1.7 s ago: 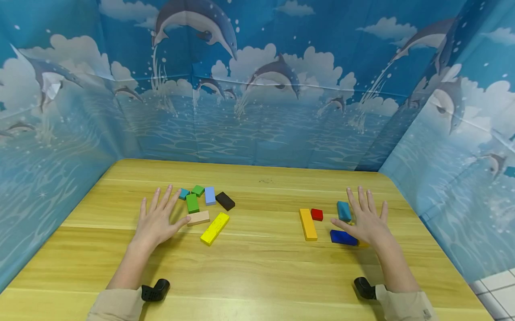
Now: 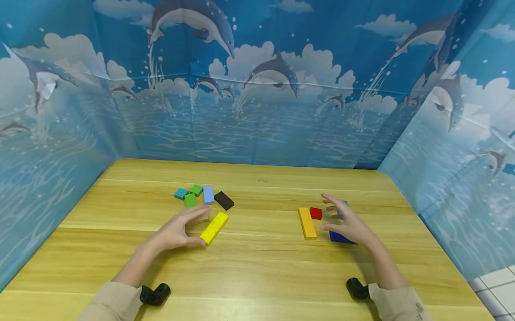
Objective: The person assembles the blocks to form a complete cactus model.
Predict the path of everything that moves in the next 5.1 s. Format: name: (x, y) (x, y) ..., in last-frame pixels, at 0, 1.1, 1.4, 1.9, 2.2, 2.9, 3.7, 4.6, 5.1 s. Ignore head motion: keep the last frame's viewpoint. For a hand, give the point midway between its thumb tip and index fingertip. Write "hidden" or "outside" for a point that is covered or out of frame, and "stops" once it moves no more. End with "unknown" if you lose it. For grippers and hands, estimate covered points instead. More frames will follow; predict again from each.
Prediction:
long yellow block: (214, 228) (214, 228) (214, 228) (214, 227) (215, 228) (223, 230) (256, 253) (263, 260) (263, 261)
left hand: (216, 226) (222, 229) (222, 229) (224, 230) (224, 230) (234, 230) (268, 256) (276, 263) (273, 256)
right hand: (329, 209) (317, 226) (316, 227) (317, 227) (317, 227) (316, 227) (317, 227) (316, 227) (312, 227)

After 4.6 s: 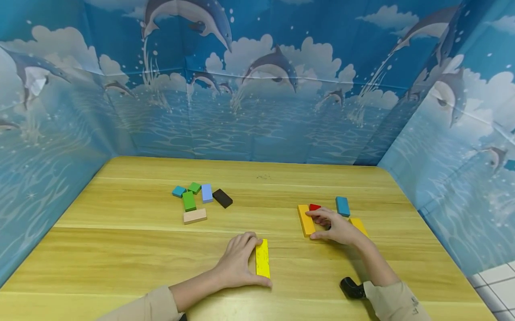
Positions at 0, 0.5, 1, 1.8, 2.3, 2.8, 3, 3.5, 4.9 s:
long orange block: (307, 220) (302, 219) (301, 220) (300, 220) (300, 220) (295, 218) (291, 216) (277, 217) (265, 225)
left hand: (275, 261) (273, 254) stops
right hand: (316, 225) (311, 224) (311, 218) (309, 219) (308, 219) (305, 216) (300, 215) (286, 216) (274, 220)

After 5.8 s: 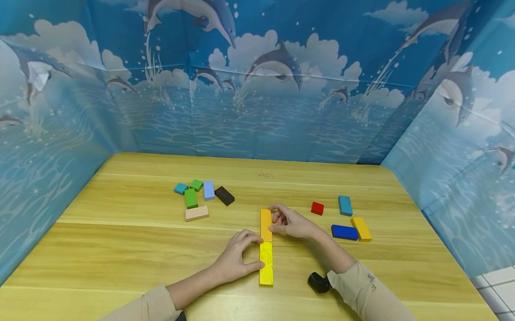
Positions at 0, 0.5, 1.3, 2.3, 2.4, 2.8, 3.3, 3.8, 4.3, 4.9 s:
left hand: (273, 252) (273, 248) (274, 240) stops
right hand: (276, 219) (276, 219) (277, 219) (278, 216) (282, 212) (308, 199) (327, 200) (329, 205) stops

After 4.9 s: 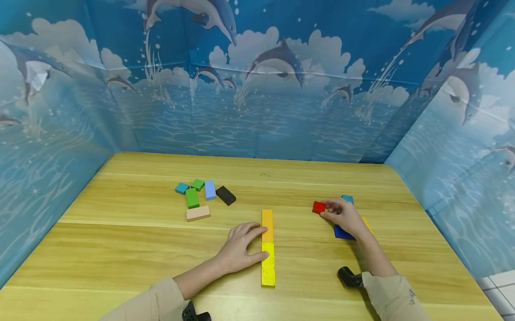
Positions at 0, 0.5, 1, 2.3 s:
small red block: (319, 207) (307, 202) (289, 200) (269, 202)
right hand: (329, 207) (317, 202) (299, 200) (279, 203)

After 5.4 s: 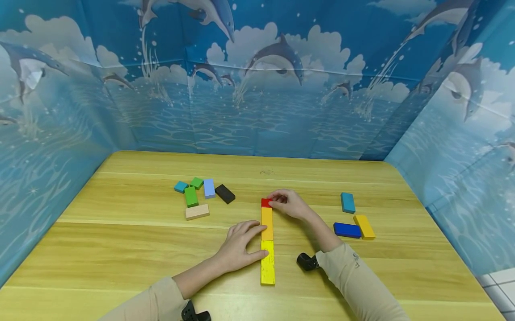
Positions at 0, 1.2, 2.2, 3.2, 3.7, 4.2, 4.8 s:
dark blue block: (347, 230) (347, 230) (347, 230) (347, 230) (347, 230) (347, 229) (336, 222)
right hand: (277, 201) (327, 203) (364, 223) (364, 229) (362, 231) (362, 231) (350, 224)

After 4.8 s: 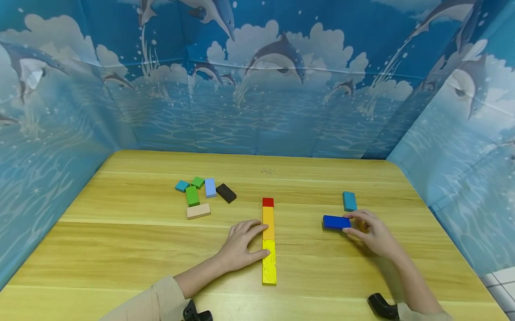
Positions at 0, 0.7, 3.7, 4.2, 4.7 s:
dark blue block: (337, 222) (306, 216) (286, 220) stops
right hand: (352, 224) (321, 217) (305, 217) (342, 211) (368, 215)

